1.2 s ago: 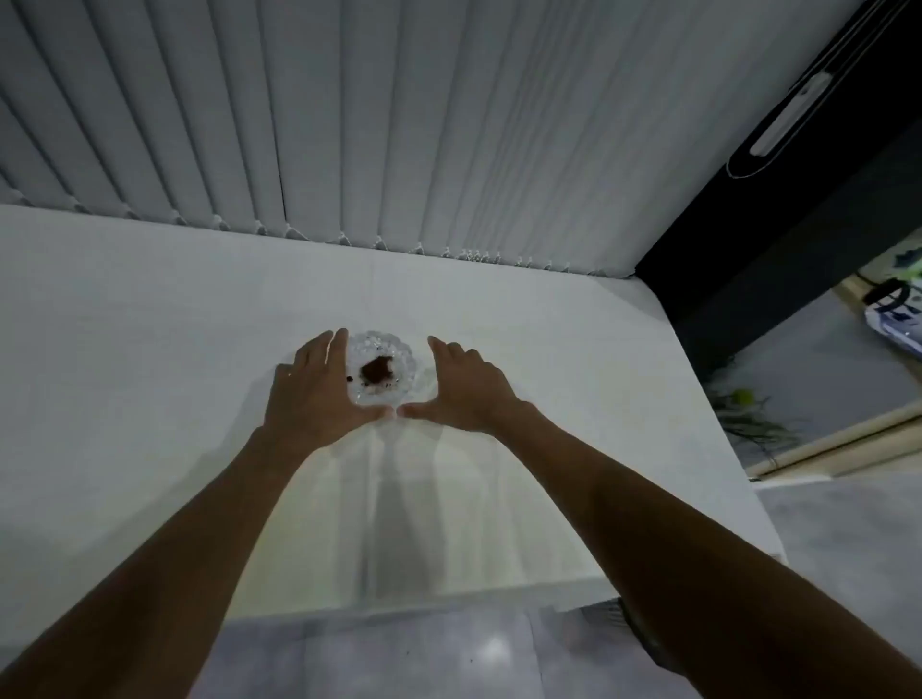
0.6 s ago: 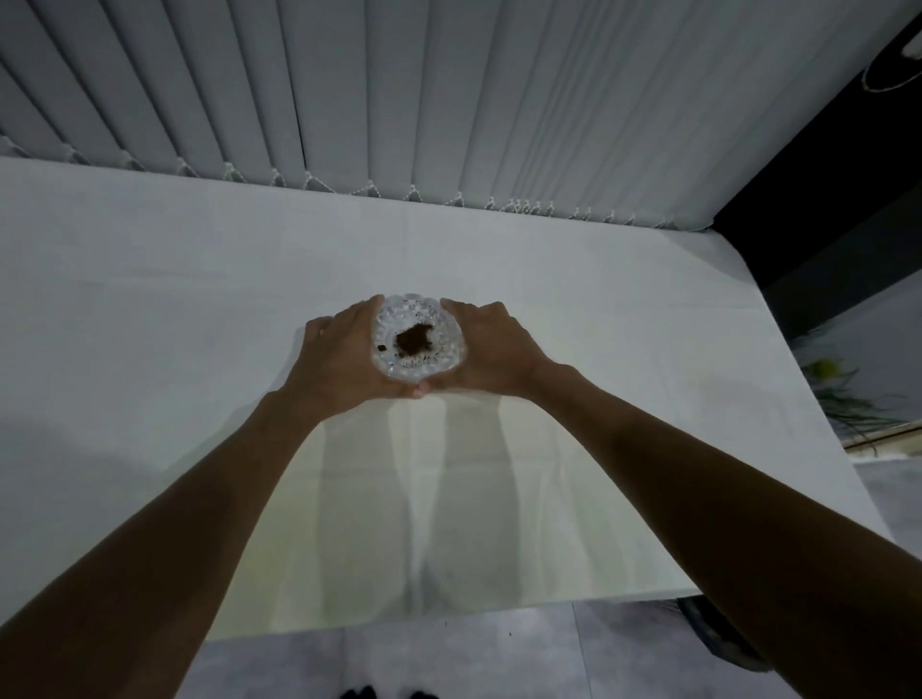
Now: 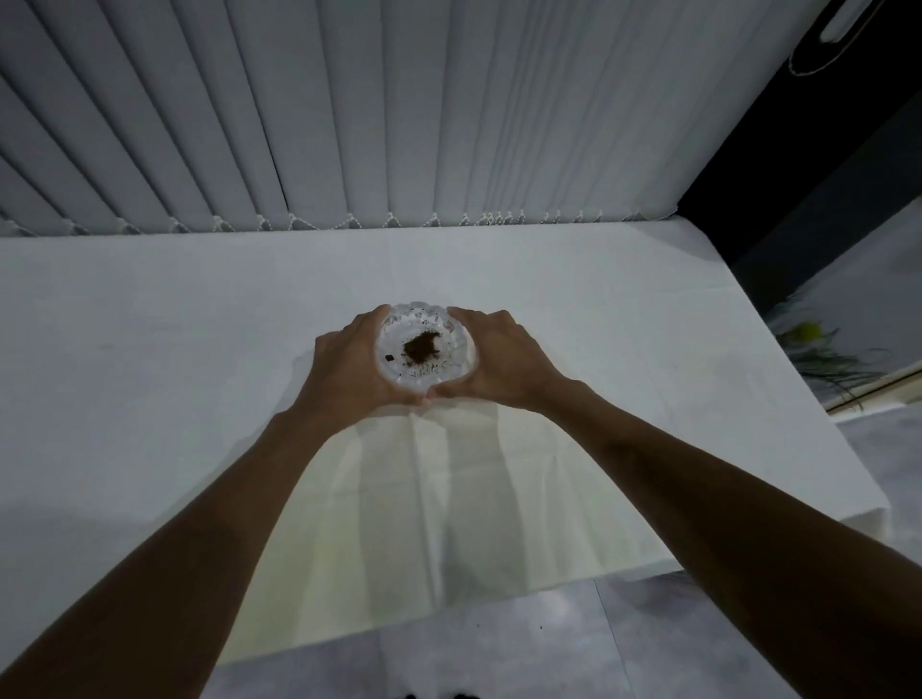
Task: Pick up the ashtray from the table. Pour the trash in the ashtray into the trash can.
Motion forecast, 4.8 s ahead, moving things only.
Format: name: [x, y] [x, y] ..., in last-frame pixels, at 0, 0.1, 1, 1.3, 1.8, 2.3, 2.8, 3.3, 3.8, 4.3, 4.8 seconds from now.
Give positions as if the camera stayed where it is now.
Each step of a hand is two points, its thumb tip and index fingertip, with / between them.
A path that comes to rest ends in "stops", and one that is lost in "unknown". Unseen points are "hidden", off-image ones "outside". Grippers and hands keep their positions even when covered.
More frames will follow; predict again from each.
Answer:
clear glass ashtray: [424, 347] [434, 343] outside outside outside outside [874, 564] [839, 566] [809, 550] [805, 549] [814, 547]
clump of brown debris: [421, 347] [433, 343] outside outside outside outside [871, 563] [837, 570] hidden hidden hidden
left hand: [442, 406]/[405, 315] [451, 406]/[419, 309] outside outside outside outside [850, 595]/[841, 518] [828, 594]/[814, 542] [831, 526]/[780, 535] [817, 514]/[772, 534] [826, 516]/[785, 533]
right hand: [422, 395]/[439, 326] [436, 392]/[455, 316] outside outside outside outside [875, 593]/[898, 556] [847, 592]/[847, 563] [839, 543]/[809, 563] [828, 530]/[810, 575] [836, 531]/[822, 574]

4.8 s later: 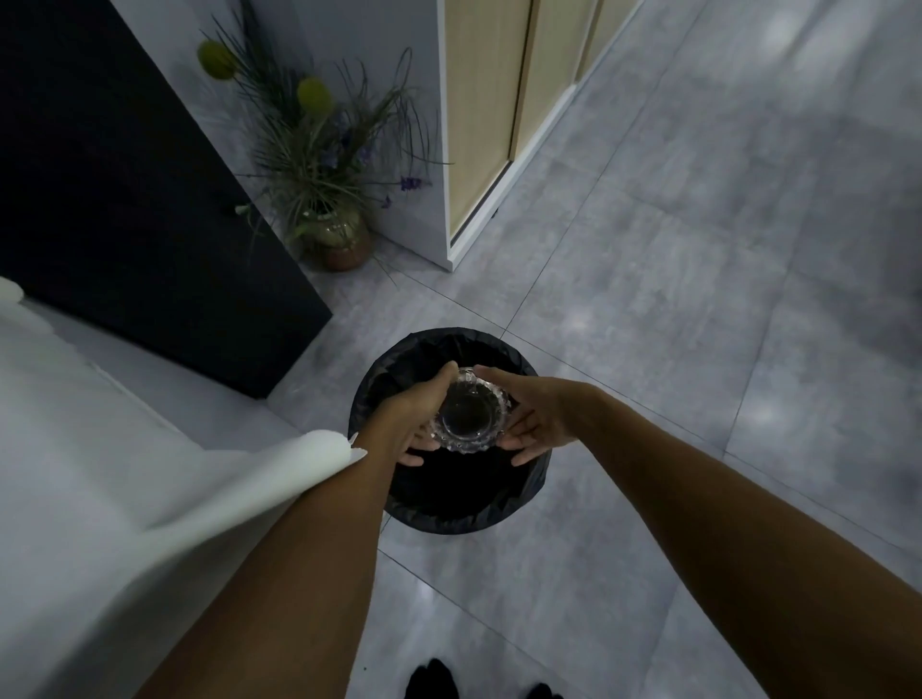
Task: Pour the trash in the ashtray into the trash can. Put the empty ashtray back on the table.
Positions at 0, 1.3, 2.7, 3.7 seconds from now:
clear glass ashtray: [468, 411] [602, 217] hidden hidden
left hand: [455, 359]/[444, 411] [618, 397]/[483, 173] unknown
right hand: [473, 373]/[503, 428] [679, 364]/[671, 119] unknown

